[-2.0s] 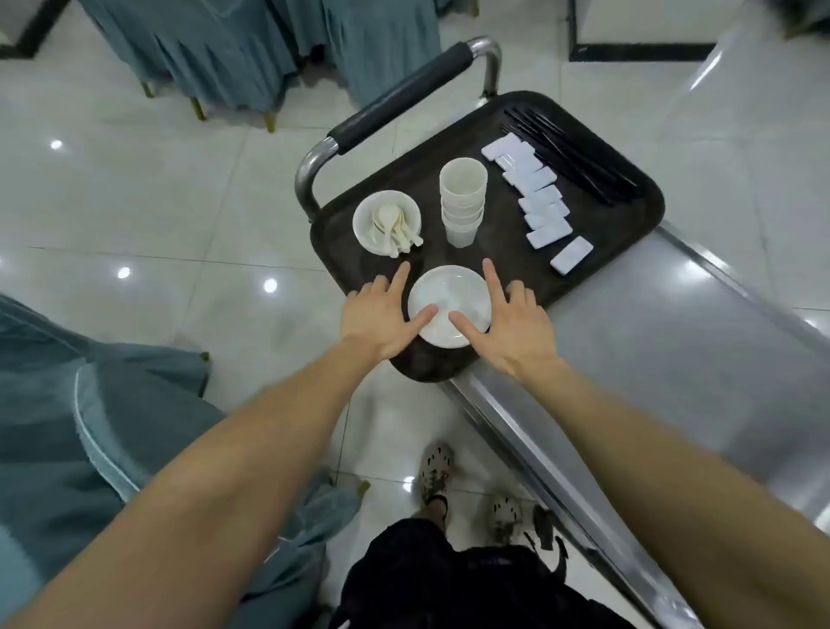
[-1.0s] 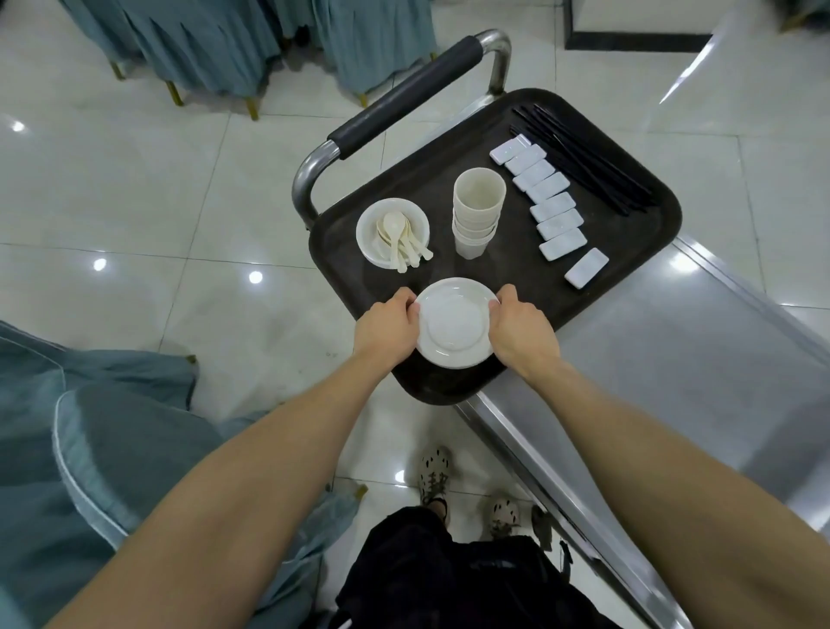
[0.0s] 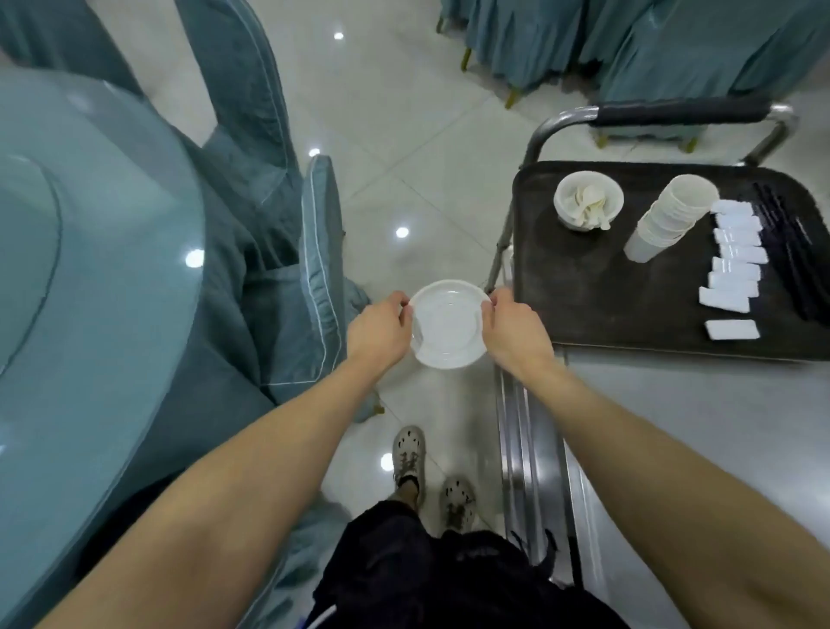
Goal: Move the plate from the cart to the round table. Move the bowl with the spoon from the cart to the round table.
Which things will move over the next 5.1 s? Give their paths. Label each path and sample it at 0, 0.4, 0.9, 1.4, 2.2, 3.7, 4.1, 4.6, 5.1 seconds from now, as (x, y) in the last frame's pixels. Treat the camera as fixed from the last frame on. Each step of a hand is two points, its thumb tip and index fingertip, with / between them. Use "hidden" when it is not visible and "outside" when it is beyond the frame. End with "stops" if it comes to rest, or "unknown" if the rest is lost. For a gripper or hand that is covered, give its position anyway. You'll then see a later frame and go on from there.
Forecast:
small white plate: (449, 324) (334, 337) (179, 367) (65, 414) outside outside stops
left hand: (407, 301)/(405, 305) (281, 326)/(287, 327) (118, 370)/(130, 370) outside/(10, 447) outside outside outside (121, 215)/(123, 221) (228, 173)/(230, 180)
right hand: (489, 302)/(496, 308) (368, 302)/(379, 306) (201, 325)/(220, 328) (77, 364)/(102, 364) outside/(10, 346) outside (39, 266)/(66, 258) (166, 193)/(192, 190) (264, 155)/(282, 158)

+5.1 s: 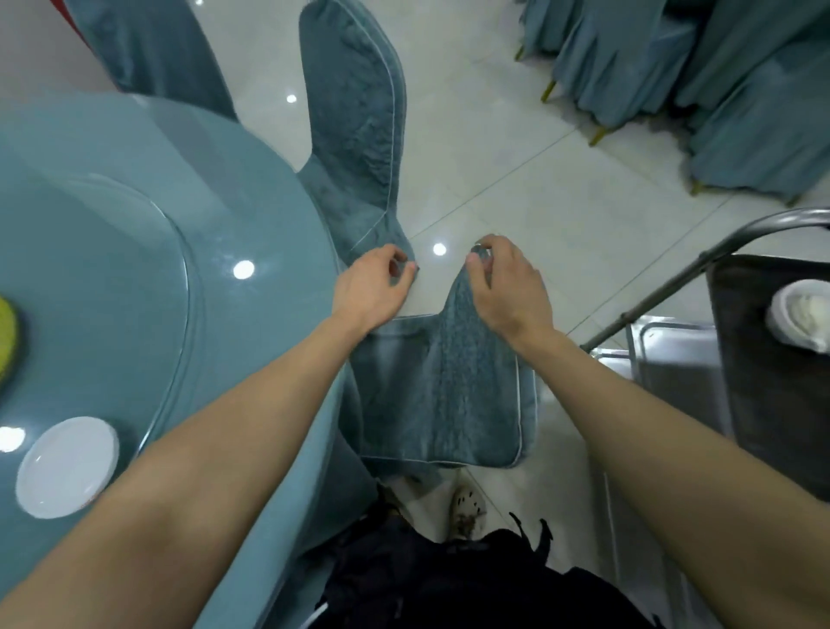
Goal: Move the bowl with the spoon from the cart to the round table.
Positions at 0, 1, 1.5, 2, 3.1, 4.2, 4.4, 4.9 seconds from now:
white bowl with spoons: (804, 315) (804, 315) (804, 315) (804, 315) (798, 316) (589, 206) (531, 197) (388, 227)
left hand: (414, 261)/(404, 262) (646, 257)/(632, 252) (764, 279)/(744, 274) (791, 287)/(774, 275) (774, 289)/(764, 282) (555, 194)/(547, 194) (498, 189)/(493, 188) (351, 230)/(350, 232)
right hand: (474, 253)/(482, 250) (692, 315)/(693, 318) outside outside outside/(826, 349) (625, 212)/(619, 221) (568, 199)/(565, 208) (420, 215)/(424, 225)

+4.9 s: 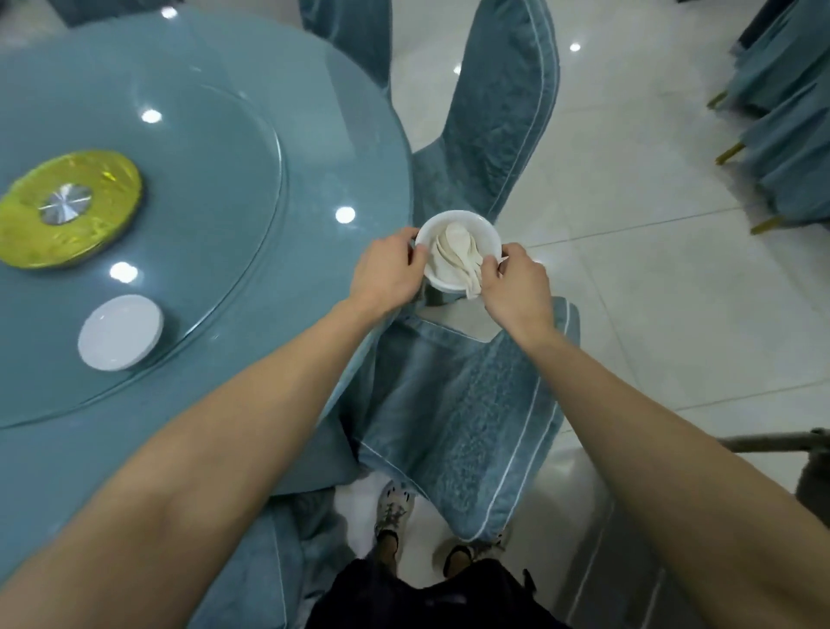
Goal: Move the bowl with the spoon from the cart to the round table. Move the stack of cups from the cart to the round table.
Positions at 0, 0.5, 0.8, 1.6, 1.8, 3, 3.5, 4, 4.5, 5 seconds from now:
white bowl with spoons: (458, 252) (344, 274) (291, 283) (183, 271) (179, 271) (166, 277) stops
left hand: (420, 240)/(421, 240) (306, 278)/(313, 280) (256, 289)/(263, 291) (151, 286)/(155, 301) (148, 286)/(157, 300) (270, 222)/(272, 216) (480, 240)/(480, 233) (671, 330)/(668, 318) outside outside
right hand: (494, 253)/(497, 263) (376, 266)/(384, 270) (321, 271)/(332, 277) (211, 264)/(226, 268) (208, 262)/(223, 266) (321, 224)/(349, 235) (538, 262)/(550, 269) (735, 396)/(741, 401) outside outside

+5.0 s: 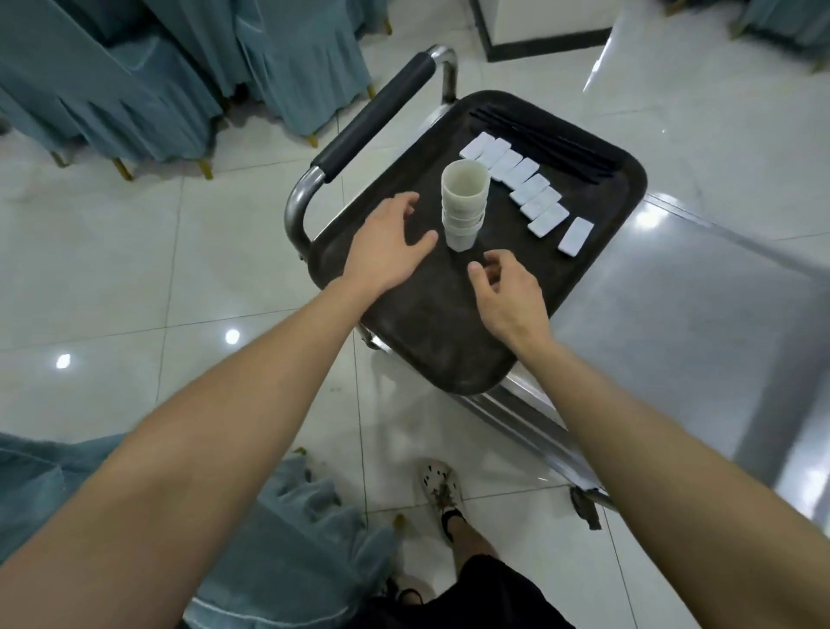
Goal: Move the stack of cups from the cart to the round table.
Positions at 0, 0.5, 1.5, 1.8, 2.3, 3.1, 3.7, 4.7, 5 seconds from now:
stack of white cups: (464, 204) (470, 206) (404, 245) (340, 253) (94, 411) outside outside outside outside
left hand: (438, 231)/(416, 193) (479, 215)/(478, 166) (402, 269)/(377, 229) (342, 282)/(309, 247) (106, 452)/(41, 434) outside unknown
right hand: (473, 261)/(487, 253) (500, 254)/(514, 251) (435, 266)/(432, 224) (380, 263)/(369, 217) (161, 387)/(111, 351) outside outside outside outside

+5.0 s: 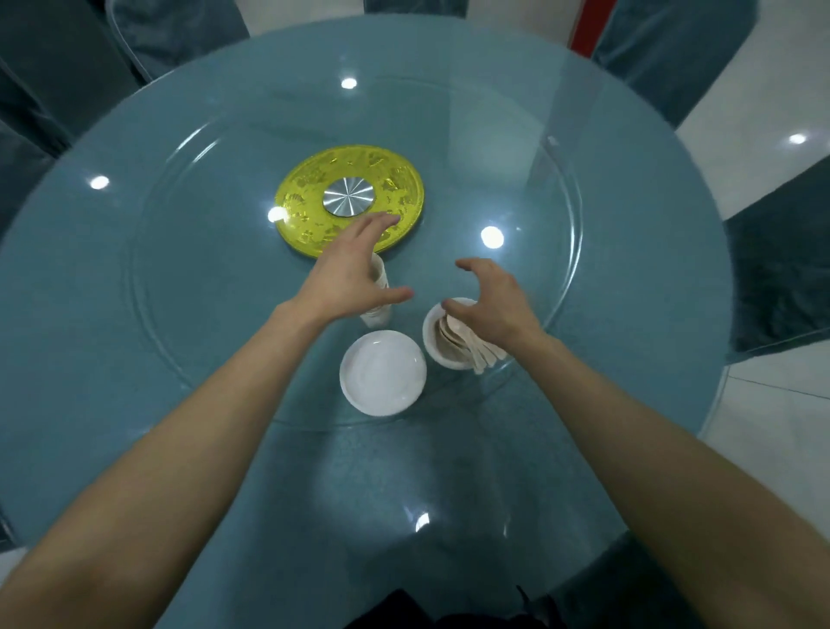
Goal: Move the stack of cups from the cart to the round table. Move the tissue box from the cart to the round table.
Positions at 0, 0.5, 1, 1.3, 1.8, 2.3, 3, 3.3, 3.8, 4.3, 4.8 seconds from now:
left hand: (412, 294)/(398, 216) (617, 361)/(627, 277) outside outside outside outside outside unknown
right hand: (445, 302)/(460, 264) (645, 374)/(682, 339) outside outside outside outside unknown

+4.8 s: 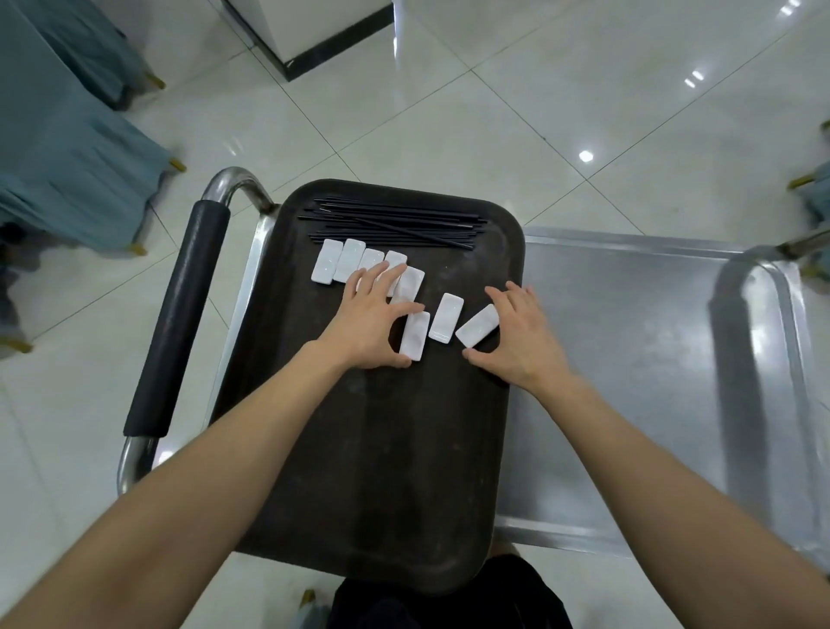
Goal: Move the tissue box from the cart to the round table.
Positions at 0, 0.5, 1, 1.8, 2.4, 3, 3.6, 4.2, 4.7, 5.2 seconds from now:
white rectangular chopstick rest: (327, 261) (327, 261) (327, 261) (328, 262) (309, 329) (377, 355) (374, 355) (374, 356) (348, 345) (349, 347)
white rectangular chopstick rest: (415, 335) (390, 354) hidden hidden hidden hidden hidden hidden hidden hidden
white rectangular chopstick rest: (446, 318) (446, 318) (389, 352) (402, 329) (374, 358) hidden hidden hidden hidden hidden
white rectangular chopstick rest: (477, 326) (464, 329) (431, 315) (431, 315) (431, 315) (431, 315) (431, 315) (440, 315) (426, 314) (433, 328)
left hand: (414, 360)/(421, 304) (385, 380)/(383, 306) (353, 376)/(338, 297) (325, 294)/(331, 230) (318, 355)/(314, 301) (382, 382)/(386, 325) (379, 383)/(377, 324) (381, 388)/(377, 336) (361, 376)/(353, 321) (366, 380)/(355, 314)
right hand: (465, 348)/(492, 287) (455, 351)/(473, 286) (387, 380)/(388, 307) (388, 352)/(404, 280) (367, 387)/(371, 306) (400, 373)/(414, 288) (399, 363)/(415, 282) (425, 337)/(459, 287) (443, 338)/(431, 303) (423, 352)/(442, 302)

